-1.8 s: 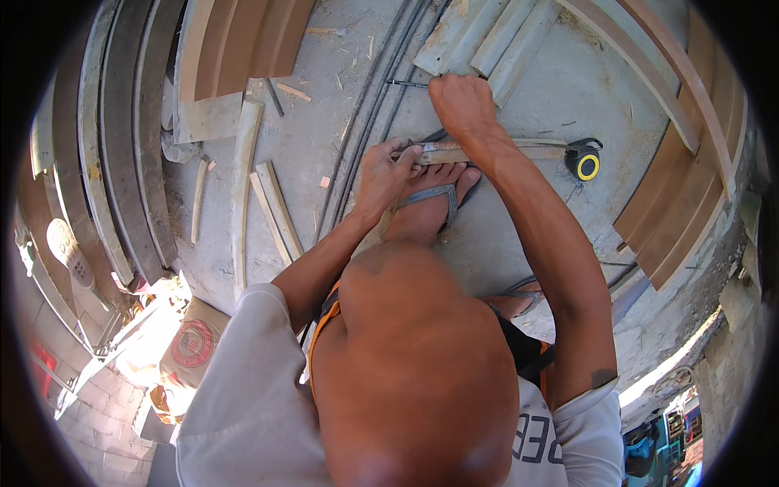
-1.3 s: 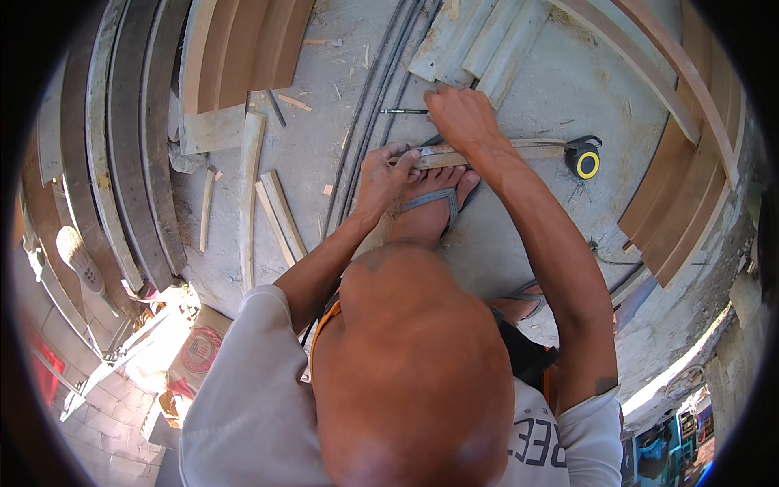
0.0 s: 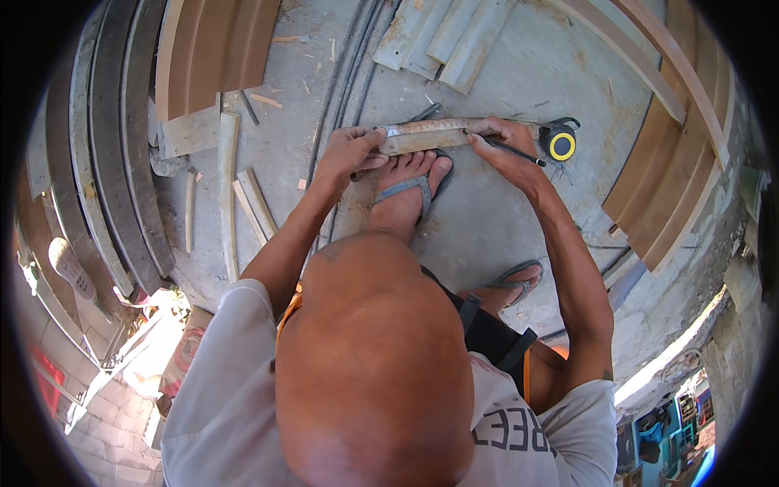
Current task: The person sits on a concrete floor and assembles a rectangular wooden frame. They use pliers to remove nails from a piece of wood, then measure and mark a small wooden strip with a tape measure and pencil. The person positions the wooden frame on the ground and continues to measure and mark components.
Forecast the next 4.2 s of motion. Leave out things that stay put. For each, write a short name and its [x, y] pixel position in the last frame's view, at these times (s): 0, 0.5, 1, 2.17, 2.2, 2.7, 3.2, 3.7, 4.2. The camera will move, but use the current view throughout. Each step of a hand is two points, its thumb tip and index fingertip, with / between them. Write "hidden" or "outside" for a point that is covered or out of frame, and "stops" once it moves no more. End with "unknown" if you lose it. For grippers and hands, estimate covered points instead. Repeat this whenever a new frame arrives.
black pencil: [509, 149] [509, 145] [509, 143] [504, 139] [504, 139] [507, 140] [509, 158] [500, 167] [487, 164]
left hand: [383, 132]/[385, 139] [383, 130]/[385, 139] [383, 130]/[387, 139] [379, 132]/[384, 139] [379, 132]/[384, 139] [378, 132]/[384, 138] [377, 154]/[373, 147] [367, 161]/[363, 158] [361, 159]/[353, 157]
right hand: [471, 138]/[471, 134] [472, 137]/[472, 134] [472, 136]/[472, 133] [471, 135]/[474, 133] [471, 135]/[474, 133] [473, 138]/[474, 136] [476, 152]/[478, 148] [470, 158]/[474, 153] [459, 159]/[462, 151]

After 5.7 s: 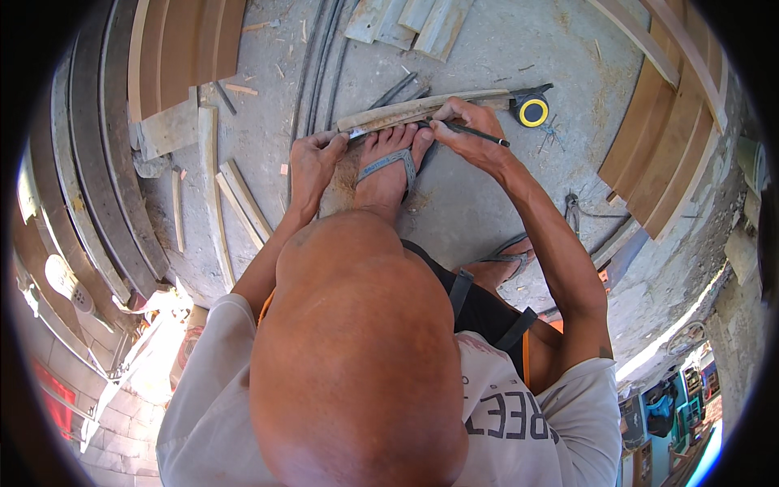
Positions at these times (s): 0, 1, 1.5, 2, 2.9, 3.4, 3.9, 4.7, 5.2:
black pencil: [472, 131] [474, 130] [522, 113] [528, 124] [524, 119] [529, 116] [485, 96] stops
yellow and black tape measure: [531, 111] [532, 111] [518, 99] [520, 108] [522, 108] [560, 122] stops
wide grey-white wooden plank: [447, 22] [447, 22] [447, 22] [447, 22] [447, 22] [489, 12] stops
left hand: [343, 136]/[341, 142] [343, 135]/[342, 140] [344, 145]/[339, 144] [359, 136]/[345, 125] [363, 130]/[345, 100] [359, 129]/[355, 114] stops
right hand: [434, 130]/[441, 123] [434, 128]/[442, 122] [501, 107]/[508, 80] [514, 122]/[513, 95] [516, 102]/[521, 99] [485, 85]/[483, 79] [449, 103]/[449, 107] stops

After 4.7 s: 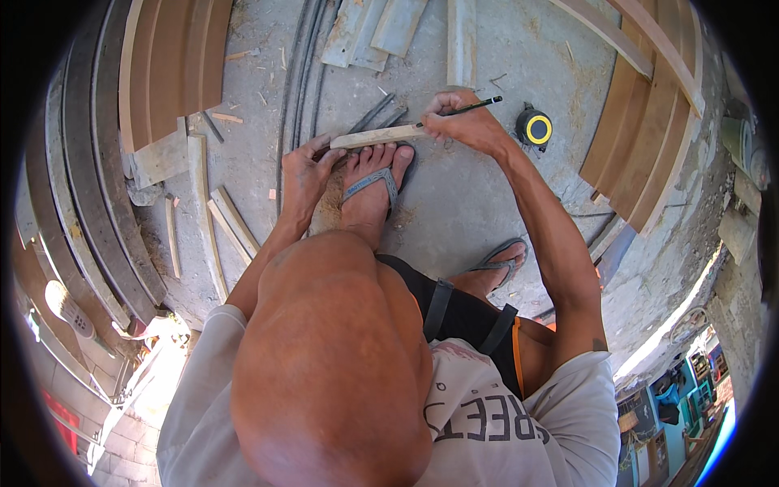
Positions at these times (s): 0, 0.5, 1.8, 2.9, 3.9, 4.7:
black pencil: [463, 110] [462, 110] [608, 174] [554, 177] [519, 139] [512, 144]
short pale wooden strip: [402, 133] [402, 134] [243, 71] [244, 64] stops
short whitish wooden strip: [236, 223] [236, 223] hidden [234, 174] [419, 120] [409, 120]
left hand: [339, 152]/[335, 135] [340, 151]/[336, 136] [229, 138]/[230, 139] [246, 189]/[244, 175] [414, 132]/[423, 105] [331, 146]/[328, 121]
right hand: [425, 122]/[426, 124] [426, 120]/[427, 125] [580, 167]/[583, 174] [522, 156]/[521, 154] [497, 122]/[503, 111] [497, 130]/[502, 113]

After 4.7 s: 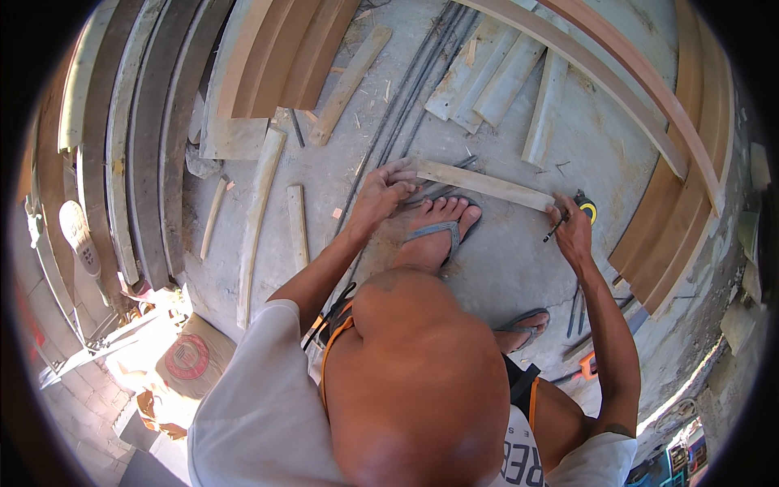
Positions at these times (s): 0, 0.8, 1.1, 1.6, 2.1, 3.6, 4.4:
black pencil: [559, 224] [553, 229] [562, 223] [577, 195] [564, 190] [714, 285] [660, 285]
short whitish wooden strip: [484, 184] [485, 191] [483, 200] [512, 212] [529, 218] [633, 220] [663, 246]
left hand: [409, 187]/[409, 162] [411, 182]/[410, 174] [408, 190]/[411, 192] [450, 234]/[451, 239] [477, 254]/[470, 241] [641, 238]/[626, 200] [670, 252]/[663, 242]
right hand: [549, 209]/[556, 194] [549, 212]/[556, 203] [554, 205]/[560, 198] [563, 184]/[576, 176] [558, 192]/[570, 179] [715, 275]/[706, 277] [660, 285]/[656, 276]

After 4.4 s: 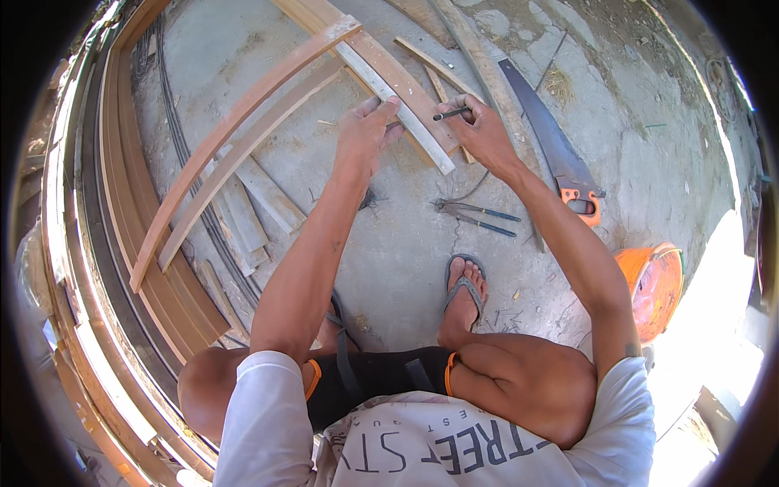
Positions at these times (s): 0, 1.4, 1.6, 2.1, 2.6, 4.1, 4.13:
black pencil: [454, 113] [427, 88] [427, 89] [428, 87] [423, 91] [425, 87] [428, 86]
short whitish wooden strip: [398, 107] [433, 124] [431, 125] [430, 125] [428, 127] [411, 169] [419, 166]
left hand: [399, 100]/[402, 102] [441, 127]/[432, 134] [440, 126]/[433, 135] [426, 114]/[422, 120] [422, 113]/[415, 116] [412, 161]/[403, 156] [416, 161]/[408, 156]
right hand: [445, 117]/[447, 114] [411, 98]/[429, 71] [413, 99]/[426, 73] [412, 103]/[427, 74] stops

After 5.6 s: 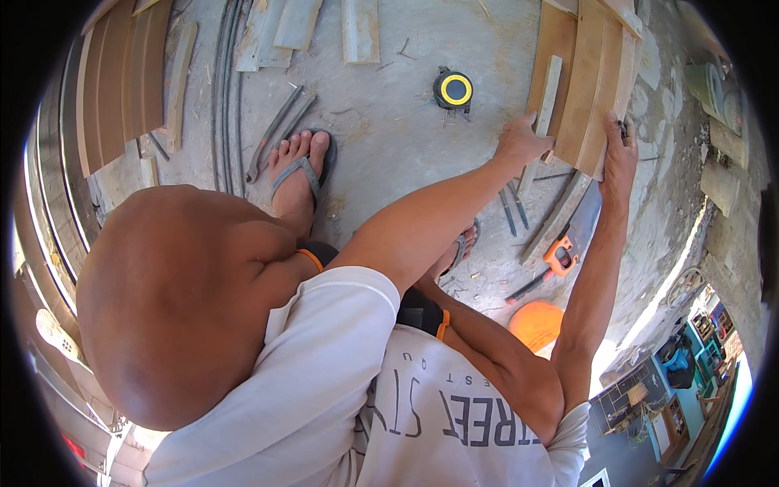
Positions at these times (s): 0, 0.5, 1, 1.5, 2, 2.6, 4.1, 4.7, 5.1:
black pencil: [623, 129] [503, 202] [443, 166] [443, 176] [462, 191] [515, 187] [423, 177] [482, 184] [476, 177]
yellow and black tape measure: [454, 90] [454, 90] [454, 90] [454, 90] [454, 90] [453, 89] [391, 181] [317, 98] [313, 101]
short whitish wooden strip: [542, 122] [499, 130] [404, 114] [399, 128] [408, 148] [406, 139] stops
left hand: [550, 143]/[536, 123] [501, 140]/[496, 133] [345, 101]/[336, 82] [379, 131]/[401, 121] [395, 150]/[413, 137] [439, 103]/[465, 88] [410, 198]/[407, 165] [323, 110]/[307, 100] [318, 106]/[320, 93]
right hand: [608, 114]/[612, 109] [491, 193]/[509, 180] [444, 173]/[451, 144] [436, 172]/[442, 153] [464, 184]/[472, 175] [507, 179]/[500, 174] [397, 195]/[395, 193] [465, 191]/[459, 201] [460, 184]/[456, 195]

